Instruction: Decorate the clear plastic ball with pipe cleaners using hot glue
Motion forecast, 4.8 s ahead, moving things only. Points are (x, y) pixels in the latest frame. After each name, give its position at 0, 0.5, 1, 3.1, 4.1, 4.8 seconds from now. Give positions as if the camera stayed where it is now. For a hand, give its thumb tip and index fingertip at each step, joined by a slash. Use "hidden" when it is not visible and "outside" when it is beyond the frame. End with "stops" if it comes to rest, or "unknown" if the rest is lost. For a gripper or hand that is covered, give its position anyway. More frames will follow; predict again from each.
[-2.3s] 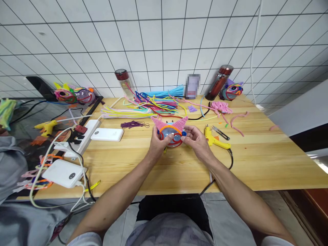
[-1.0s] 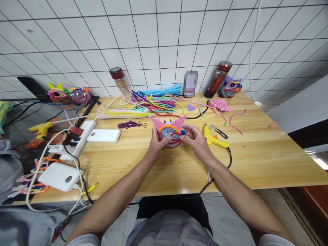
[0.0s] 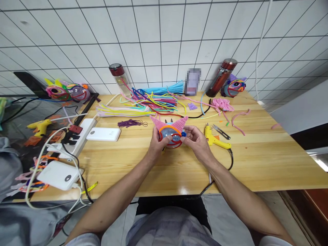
clear plastic ball with pink pipe cleaner ears: (171, 135) (172, 135) (170, 133) (164, 126) (170, 129) (174, 128)
red pipe cleaner ring: (176, 138) (177, 137) (176, 134) (173, 154) stops
yellow hot glue gun: (211, 137) (211, 137) (211, 137) (211, 137) (210, 135) (216, 131)
left hand: (171, 136)/(165, 126) (171, 135)/(165, 125) (170, 133)/(164, 124) (160, 125)/(153, 120) (169, 131)/(157, 119) (174, 125)/(160, 117)
right hand: (179, 137)/(182, 128) (180, 136)/(183, 127) (182, 135)/(184, 126) (194, 167)/(189, 152) (217, 144)/(216, 138) (215, 140)/(215, 131)

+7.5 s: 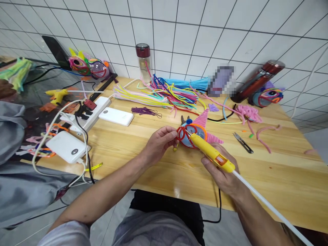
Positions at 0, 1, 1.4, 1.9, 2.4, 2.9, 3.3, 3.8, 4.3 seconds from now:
yellow hot glue gun: (211, 152) (211, 152) (212, 152) (212, 151) (212, 152) (212, 152) (212, 152) (211, 152) (220, 153)

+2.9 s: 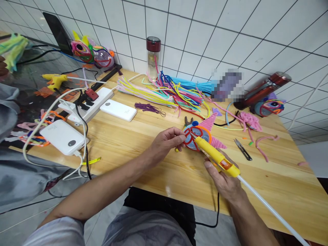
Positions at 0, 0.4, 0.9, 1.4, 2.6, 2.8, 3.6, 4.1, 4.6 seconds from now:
red pipe cleaner ring: (188, 138) (188, 138) (188, 138) (187, 136) (182, 131) stops
yellow hot glue gun: (217, 156) (217, 157) (216, 157) (225, 159) (210, 159) (210, 160) (210, 160) (208, 160) (212, 159)
left hand: (188, 137)/(184, 139) (188, 137)/(184, 139) (189, 137)/(184, 139) (187, 135)/(182, 137) (181, 130)/(178, 132) stops
right hand: (205, 160)/(205, 163) (206, 160)/(205, 163) (206, 160)/(206, 163) (209, 162)/(208, 161) (201, 162)/(201, 167) (201, 162)/(202, 168) (201, 162)/(203, 169) (200, 163)/(203, 170) (202, 162)/(204, 167)

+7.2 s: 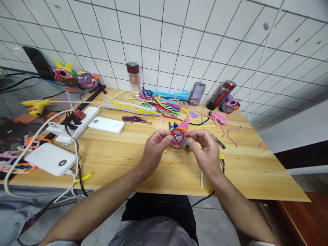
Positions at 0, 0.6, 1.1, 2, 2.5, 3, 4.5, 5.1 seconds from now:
left hand: (174, 136)/(171, 137) (179, 137)/(178, 135) (176, 139)/(177, 138) (177, 140)/(178, 138) (177, 140)/(178, 139) (178, 139)/(178, 139) (181, 140)/(179, 144) (179, 142)/(179, 144)
right hand: (186, 138)/(187, 136) (184, 136)/(185, 135) (183, 138)/(183, 137) (182, 139)/(182, 139) (182, 139)/(181, 139) (182, 139)/(181, 139) (180, 139)/(183, 139) (184, 139)/(185, 137)

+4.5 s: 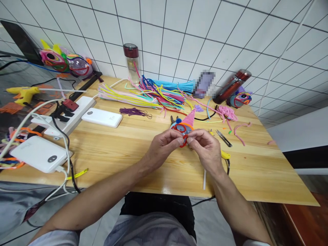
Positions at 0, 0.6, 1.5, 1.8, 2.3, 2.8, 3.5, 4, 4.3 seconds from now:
red pipe cleaner ring: (184, 140) (186, 140) (189, 148) (187, 147) (185, 148) (185, 149) (186, 149) (188, 149) (191, 151)
left hand: (187, 139)/(183, 143) (183, 141)/(183, 144) (188, 150)/(187, 151) (188, 148)/(185, 149) (185, 147)/(185, 147) (184, 146)/(187, 148) (185, 147)/(189, 148) (185, 149)/(189, 151) (185, 153)/(189, 154)
right hand: (185, 138)/(187, 137) (188, 137)/(190, 135) (190, 149)/(188, 149) (188, 148)/(186, 147) (187, 146)/(187, 145) (187, 146)/(188, 146) (187, 146)/(188, 147) (190, 148)/(189, 150) (193, 152)/(191, 153)

